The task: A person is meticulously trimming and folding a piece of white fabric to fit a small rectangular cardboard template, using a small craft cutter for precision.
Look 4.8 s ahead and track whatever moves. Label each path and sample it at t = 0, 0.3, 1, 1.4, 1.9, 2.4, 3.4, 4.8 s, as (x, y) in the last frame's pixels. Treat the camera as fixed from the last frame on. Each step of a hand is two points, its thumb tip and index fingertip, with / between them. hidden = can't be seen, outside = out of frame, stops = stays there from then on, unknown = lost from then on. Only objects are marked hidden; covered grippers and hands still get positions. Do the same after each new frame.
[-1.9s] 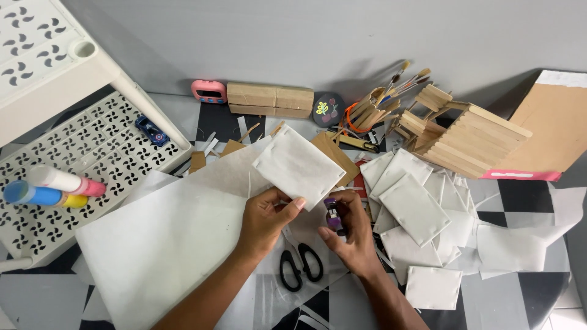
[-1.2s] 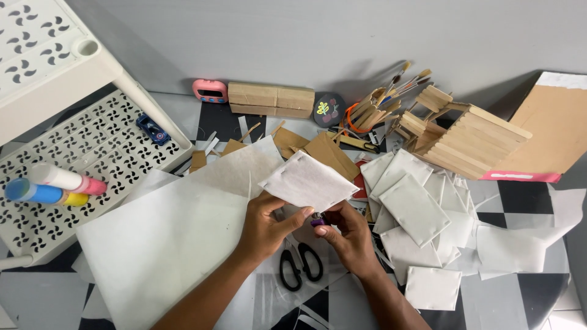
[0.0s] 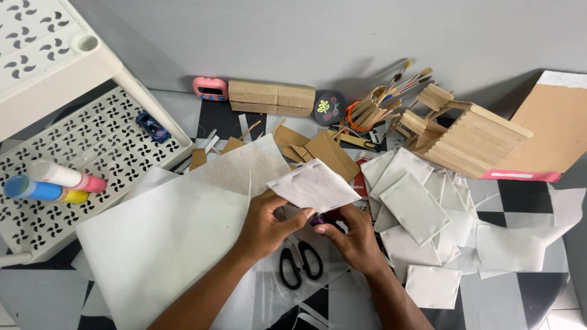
white fabric-covered rectangular card: (314, 186) (321, 185) (306, 165) (319, 174) (314, 176) (317, 186) (320, 189) (310, 181)
small purple stapler: (316, 220) (321, 216) (323, 208) (367, 200) (357, 203) (360, 208) (363, 206) (344, 206)
left hand: (311, 212)/(311, 201) (325, 230)/(313, 183) (300, 194)/(299, 189) (305, 196)/(306, 195) (295, 190)/(290, 174) (297, 190)/(294, 186) (312, 206)/(303, 186) (318, 205)/(307, 193)
right hand: (317, 227)/(321, 216) (325, 222)/(327, 216) (323, 213)/(323, 202) (343, 200)/(356, 193) (336, 201)/(346, 196) (338, 201)/(352, 195) (334, 200)/(350, 199) (324, 205)/(335, 198)

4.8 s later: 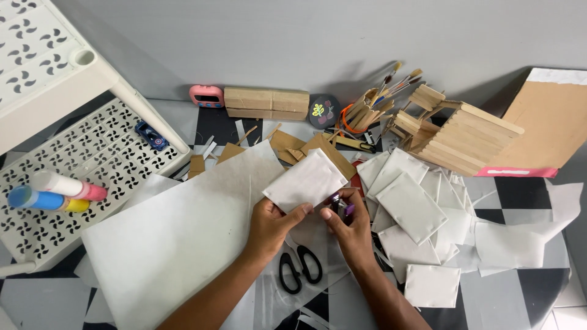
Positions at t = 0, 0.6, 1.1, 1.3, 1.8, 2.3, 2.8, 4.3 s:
white fabric-covered rectangular card: (306, 183) (309, 185) (308, 186) (309, 186) (312, 190) (297, 176) (309, 199) (317, 189)
small purple stapler: (340, 207) (325, 211) (323, 212) (324, 212) (324, 212) (341, 202) (349, 202) (352, 210)
left hand: (314, 206)/(304, 196) (314, 208)/(307, 195) (314, 207)/(309, 196) (314, 208)/(309, 197) (316, 212)/(311, 198) (299, 197)/(293, 192) (300, 204)/(298, 200) (307, 212)/(301, 199)
right hand: (321, 207)/(331, 200) (323, 214)/(322, 203) (320, 217)/(322, 207) (319, 216)/(322, 207) (319, 213)/(322, 212) (341, 207)/(341, 190) (331, 209)/(352, 188) (334, 199)/(330, 211)

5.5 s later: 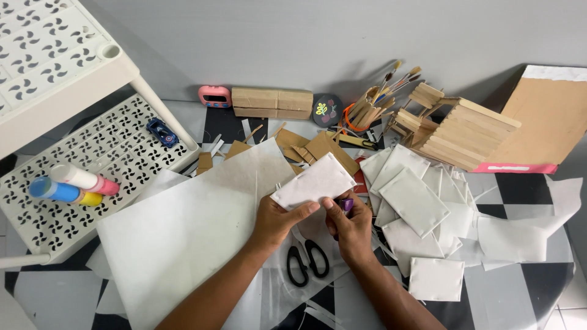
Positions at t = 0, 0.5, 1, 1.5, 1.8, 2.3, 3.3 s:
small purple stapler: (344, 205) (342, 206) (327, 207) (322, 206) stops
left hand: (320, 205)/(314, 194) (318, 205)/(311, 192) (319, 200)/(311, 191) (317, 202)/(308, 188) (315, 202)/(308, 187) (314, 199)/(308, 183) (314, 197)/(308, 181)
right hand: (326, 198)/(325, 200) (324, 198)/(322, 204) (324, 207)/(324, 189) (318, 210)/(325, 182) (320, 209)/(324, 187) (318, 209)/(322, 197) (318, 208)/(323, 196)

